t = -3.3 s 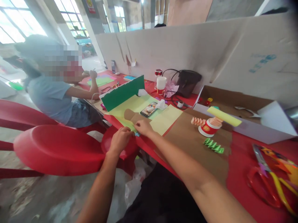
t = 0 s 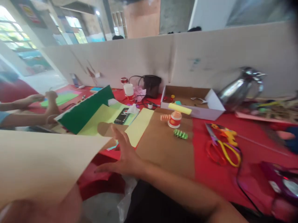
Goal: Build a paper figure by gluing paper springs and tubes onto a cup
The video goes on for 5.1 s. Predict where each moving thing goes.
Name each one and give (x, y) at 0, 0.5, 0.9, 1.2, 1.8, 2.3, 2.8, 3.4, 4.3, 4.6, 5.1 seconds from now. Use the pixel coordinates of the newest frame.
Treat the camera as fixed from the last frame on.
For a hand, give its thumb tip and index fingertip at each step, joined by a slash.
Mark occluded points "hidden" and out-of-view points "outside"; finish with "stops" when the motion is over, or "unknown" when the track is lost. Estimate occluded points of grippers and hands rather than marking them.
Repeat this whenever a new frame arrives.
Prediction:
peach paper sheet: hidden (119, 158) (160, 179) (168, 163) (166, 161) (173, 155) (172, 153) (172, 153) (175, 153) (175, 154) (172, 156)
right hand: (97, 168)/(112, 126) (170, 135)/(165, 125) (180, 172)/(173, 156) (187, 153)/(180, 144) (193, 190)/(183, 183) (207, 167)/(213, 154) (206, 163)/(200, 156) (205, 165)/(200, 157) (192, 168)/(183, 158) (182, 183)/(179, 165) (220, 188)/(214, 176)

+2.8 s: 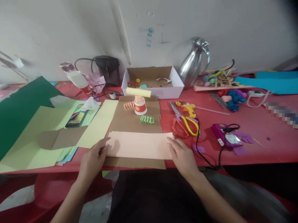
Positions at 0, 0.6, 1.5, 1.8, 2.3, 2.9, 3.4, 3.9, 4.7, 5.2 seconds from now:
peach paper sheet: (140, 145) (140, 145) (142, 145) (142, 145) (141, 147) (134, 153) (108, 150) (106, 159) (110, 157) (114, 158)
left hand: (107, 147)/(109, 139) (108, 148)/(115, 141) (138, 149)/(129, 135) (138, 149)/(129, 135) (133, 147)/(130, 133) (122, 150)/(123, 146) (88, 157)/(77, 142) (64, 140)/(66, 142) (103, 168)/(111, 159) (113, 161)/(112, 153)
right hand: (171, 144)/(167, 138) (171, 146)/(167, 139) (159, 154)/(150, 147) (150, 174)/(147, 156) (183, 164)/(177, 155) (159, 163)/(153, 158) (103, 138)/(108, 143) (130, 160)/(129, 157) (131, 155)/(134, 164) (154, 157)/(152, 162)

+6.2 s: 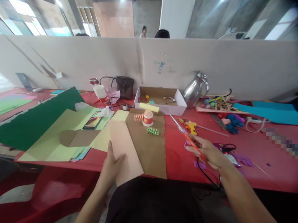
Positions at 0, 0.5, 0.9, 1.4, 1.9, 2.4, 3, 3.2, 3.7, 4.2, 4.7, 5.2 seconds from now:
peach paper sheet: (126, 152) (120, 137) stops
red and yellow scissors: (190, 139) (177, 142) stops
yellow paper tube: (149, 107) (149, 107) (147, 106) (147, 108) (148, 108) (147, 108) (149, 106) (150, 106) (154, 104) (146, 108) stops
left hand: (124, 152)/(110, 140) (134, 125)/(134, 118) (148, 115)/(145, 110) (145, 115)/(149, 114) (145, 116)/(149, 114) (149, 118)/(146, 117) stops
right hand: (185, 146)/(184, 133) (170, 123)/(169, 117) (146, 109)/(144, 103) (151, 109)/(146, 105) (153, 110)/(148, 106) (149, 115)/(148, 107) (149, 115)/(150, 106) (149, 113)/(151, 105) (152, 111)/(153, 107) (150, 116)/(148, 115) stops

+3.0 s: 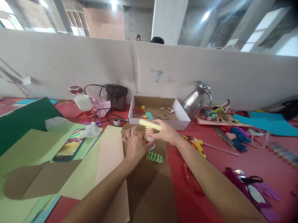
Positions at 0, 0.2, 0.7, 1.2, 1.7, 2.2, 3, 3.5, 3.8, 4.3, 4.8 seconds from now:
yellow paper tube: (150, 125) (152, 125) (157, 123) (146, 128) (144, 129) (145, 127) (161, 130) (169, 147) (167, 155) (162, 152) (150, 175)
peach paper spring: (149, 131) (150, 131) (154, 130) hidden hidden hidden (162, 129) (162, 147) (163, 163) (160, 162) (132, 154)
left hand: (151, 140)/(146, 137) (152, 140)/(146, 136) (152, 141)/(148, 135) (150, 140)/(147, 137) (150, 142)/(147, 138) (150, 141)/(147, 137) (149, 138)/(143, 130) (173, 161)/(171, 153) (170, 168)/(167, 161) (167, 165)/(164, 162) (136, 157)/(133, 152)
right hand: (150, 137)/(151, 123) (151, 136)/(151, 123) (155, 133)/(155, 125) (152, 138)/(149, 138) (151, 138)/(151, 140) (150, 137)/(149, 139) (162, 130)/(164, 123) (175, 165)/(173, 154) (175, 172)/(179, 156) (173, 167)/(171, 155) (165, 187)/(155, 187)

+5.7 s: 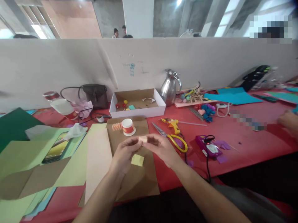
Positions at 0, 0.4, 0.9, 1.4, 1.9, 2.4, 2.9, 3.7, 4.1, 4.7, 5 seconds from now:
peach paper spring: (143, 140) (138, 142) (116, 140) hidden hidden hidden hidden hidden hidden (132, 137) (141, 127)
yellow glue gun: (173, 125) (173, 125) (174, 123) (177, 112) (152, 124) (151, 126) (151, 126) (150, 126) (160, 117) (176, 125) (176, 125)
left hand: (143, 142)/(143, 139) (139, 144)/(139, 140) (117, 140)/(116, 135) (125, 137)/(130, 138) (129, 137)/(133, 133) (130, 136)/(134, 136) (130, 135)/(134, 136) (128, 137)/(133, 135) (130, 136)/(131, 133) (132, 139)/(131, 138) (129, 134)/(127, 127)
right hand: (144, 143)/(143, 138) (161, 129)/(160, 128) (174, 127)/(175, 126) (177, 119)/(180, 120) (148, 125)/(148, 127) (149, 125)/(147, 127) (149, 126)/(146, 127) (147, 125)/(146, 128) (157, 119)/(157, 120) (136, 140)/(135, 133) (142, 128)/(141, 127)

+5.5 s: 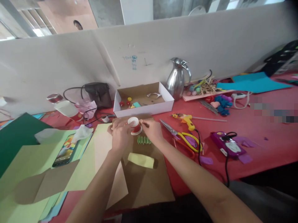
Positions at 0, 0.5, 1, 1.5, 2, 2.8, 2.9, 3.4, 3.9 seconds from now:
green paper spring: (144, 141) (144, 141) (144, 141) (144, 141) (144, 141) (144, 141) (144, 141) (141, 143) (143, 150)
left hand: (129, 127)/(134, 124) (130, 127)/(135, 125) (127, 129)/(125, 114) (127, 132)/(124, 118) (129, 130)/(131, 120) (127, 155)/(129, 148) (131, 156)/(135, 152) (139, 148)/(142, 138) (144, 158)/(139, 142)
right hand: (141, 122)/(139, 126) (140, 125)/(140, 124) (141, 126)/(142, 117) (142, 128)/(137, 118) (138, 126)/(133, 122) (159, 148)/(154, 143) (156, 149)/(151, 142) (147, 148)/(143, 140) (148, 155)/(143, 150)

